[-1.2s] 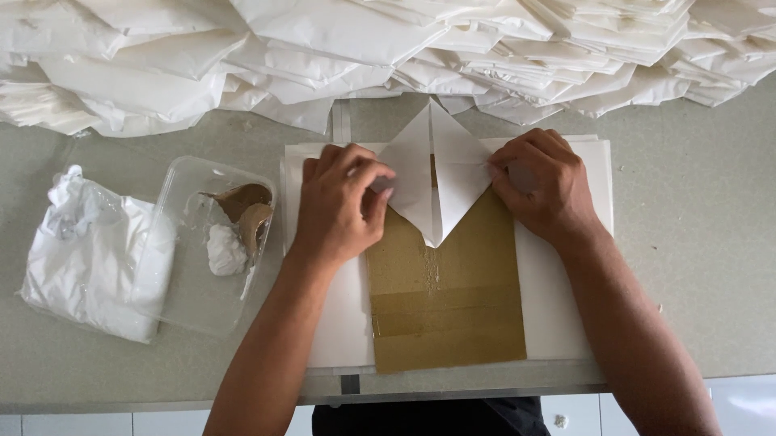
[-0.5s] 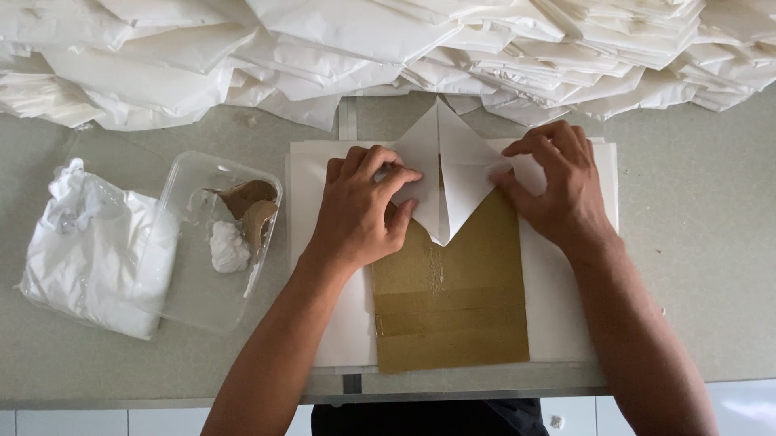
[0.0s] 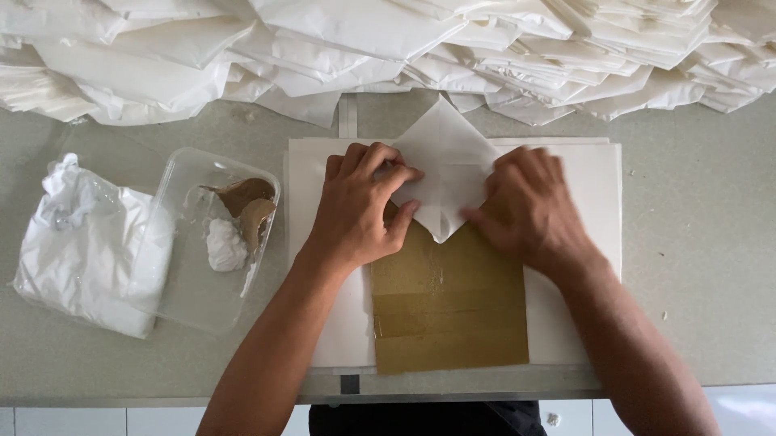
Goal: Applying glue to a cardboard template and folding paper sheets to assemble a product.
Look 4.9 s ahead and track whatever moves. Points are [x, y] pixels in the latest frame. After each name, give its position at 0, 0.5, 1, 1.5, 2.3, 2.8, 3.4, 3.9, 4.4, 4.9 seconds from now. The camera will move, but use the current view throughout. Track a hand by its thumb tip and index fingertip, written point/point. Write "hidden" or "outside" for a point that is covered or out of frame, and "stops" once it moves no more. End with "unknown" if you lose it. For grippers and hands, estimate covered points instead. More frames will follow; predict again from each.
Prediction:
left hand: [412, 208]/[416, 180] [415, 212]/[416, 182] [426, 236]/[421, 176] [416, 233]/[427, 185] [432, 237]/[430, 234] [434, 227]/[436, 210] [430, 235]/[436, 210] [408, 221]/[427, 198] [422, 230]/[440, 165] [423, 229]/[443, 171]
right hand: [463, 209]/[494, 197] [448, 238]/[474, 216] [483, 209]/[500, 193] [467, 217]/[470, 197] [463, 230]/[466, 208] [460, 219]/[466, 207] [451, 233]/[460, 205] [450, 235]/[459, 208] [465, 188]/[482, 150] [456, 150]/[446, 110]

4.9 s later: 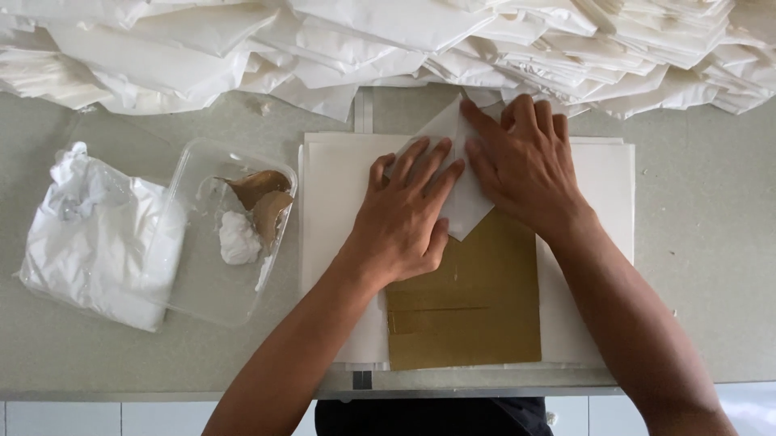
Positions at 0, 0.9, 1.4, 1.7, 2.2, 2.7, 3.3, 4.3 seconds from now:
left hand: [440, 224]/[463, 165] [441, 227]/[458, 167] [447, 213]/[460, 155] [436, 211]/[425, 156] [436, 231]/[438, 185] [461, 228]/[455, 209] [462, 222]/[450, 213] [450, 207]/[451, 199]
right hand: [476, 145]/[467, 105] [456, 142]/[443, 112] [470, 130]/[458, 89] [471, 133]/[459, 87] [464, 134]/[456, 90] [461, 120]/[454, 94] [454, 117]/[448, 97] [470, 105]/[460, 90]

